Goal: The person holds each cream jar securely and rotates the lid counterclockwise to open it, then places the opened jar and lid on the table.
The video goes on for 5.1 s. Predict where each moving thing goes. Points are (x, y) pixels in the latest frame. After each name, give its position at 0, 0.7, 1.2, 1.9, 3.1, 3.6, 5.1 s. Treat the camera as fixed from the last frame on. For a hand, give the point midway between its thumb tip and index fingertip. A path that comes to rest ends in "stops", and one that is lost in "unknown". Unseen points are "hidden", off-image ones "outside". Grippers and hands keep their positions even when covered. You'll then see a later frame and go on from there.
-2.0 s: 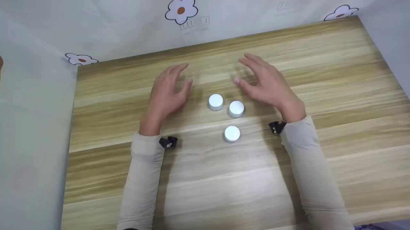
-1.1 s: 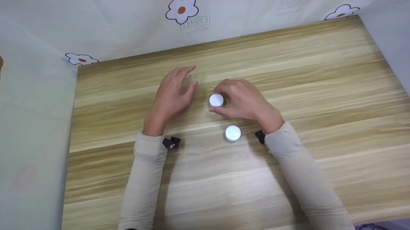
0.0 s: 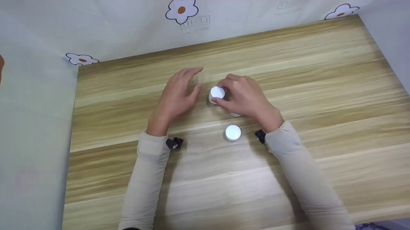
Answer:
small white cream jar: (215, 98) (215, 87) (212, 88) stops
round white jar lid: (217, 93) (220, 81) stops
left hand: (200, 78) (207, 87) (213, 90) (212, 91) (215, 92) stops
right hand: (213, 97) (216, 86) stops

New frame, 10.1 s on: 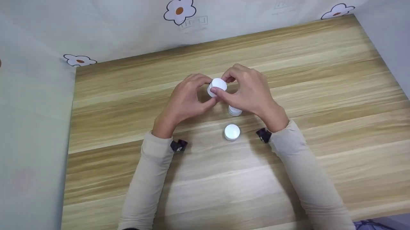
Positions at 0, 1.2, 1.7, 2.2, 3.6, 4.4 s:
small white cream jar: (213, 91) (214, 92) (214, 91) (212, 86) (203, 85) (202, 86)
round white jar lid: (218, 86) (219, 85) (222, 82) (226, 74) (241, 73) (245, 74)
left hand: (215, 93) (214, 93) (216, 94) (211, 90) (202, 88) (201, 90)
right hand: (216, 89) (215, 88) (217, 84) (222, 75) (239, 75) (243, 76)

